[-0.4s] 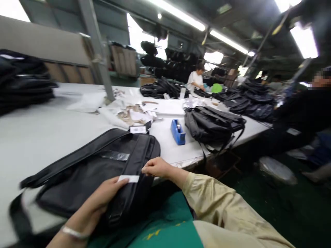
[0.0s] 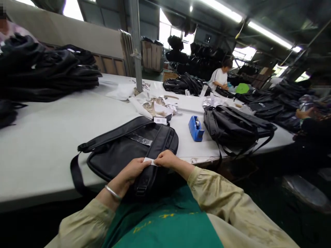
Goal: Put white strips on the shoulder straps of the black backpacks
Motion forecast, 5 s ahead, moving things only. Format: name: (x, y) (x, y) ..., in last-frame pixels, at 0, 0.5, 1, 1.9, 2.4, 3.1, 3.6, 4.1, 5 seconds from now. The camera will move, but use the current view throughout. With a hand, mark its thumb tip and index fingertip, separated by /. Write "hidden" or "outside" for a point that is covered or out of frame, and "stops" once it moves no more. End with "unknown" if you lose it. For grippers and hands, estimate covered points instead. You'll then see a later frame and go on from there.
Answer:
black backpack: (133, 155) (133, 155) (134, 153) (135, 156) (147, 151) (162, 145) (160, 145) (160, 144) (159, 147)
white paper strip: (150, 161) (149, 162) (151, 160) (178, 140) stops
left hand: (153, 163)/(153, 164) (154, 161)/(152, 165) (152, 160)/(151, 163) (112, 136)/(106, 138) unknown
right hand: (155, 163)/(157, 166) (152, 163)/(157, 167) (164, 162)/(166, 168) (160, 170)/(163, 179) (181, 156)/(183, 157) (151, 155)/(151, 149) (145, 133)/(147, 136) (139, 137)/(140, 138) (146, 127)/(146, 127)

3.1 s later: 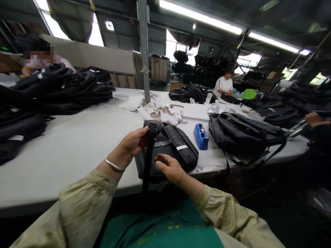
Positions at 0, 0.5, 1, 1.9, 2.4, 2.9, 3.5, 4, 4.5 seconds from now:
left hand: (151, 128)/(154, 131) (155, 120)/(156, 120) (155, 121)/(158, 121) (152, 124)/(153, 122) (152, 124)/(151, 123) (151, 123)/(151, 122) (157, 119)/(155, 118) (150, 113)/(150, 116) (148, 123)/(149, 124)
right hand: (156, 163)/(156, 156) (151, 141)/(153, 144) (145, 145)/(146, 146) (152, 136)/(151, 135) (151, 133)/(151, 134) unknown

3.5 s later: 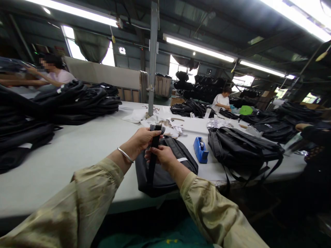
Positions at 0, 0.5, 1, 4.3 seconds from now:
black backpack: (165, 167) (165, 165) (164, 165) (159, 173)
left hand: (162, 132)/(160, 131) (156, 126)/(156, 129) (153, 135)/(154, 137) (147, 182)/(147, 182)
right hand: (148, 150)/(149, 151) (140, 173)/(143, 171) (151, 142)/(148, 140) (173, 183)/(173, 182)

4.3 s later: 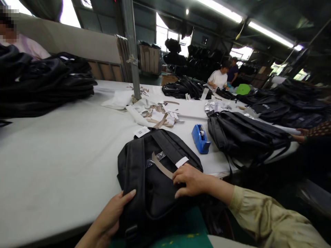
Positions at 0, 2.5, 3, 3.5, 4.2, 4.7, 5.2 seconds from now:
black backpack: (155, 176) hidden hidden (155, 178) (155, 182) (151, 181) (154, 178)
white paper strip: (162, 167) hidden hidden (149, 185) (124, 186) (120, 182) (120, 183)

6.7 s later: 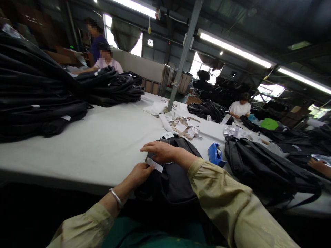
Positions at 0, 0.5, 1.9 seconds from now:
black backpack: (171, 172) (172, 173) (177, 169)
right hand: (154, 156)/(140, 152) (151, 166)/(152, 167) (152, 167)/(151, 165)

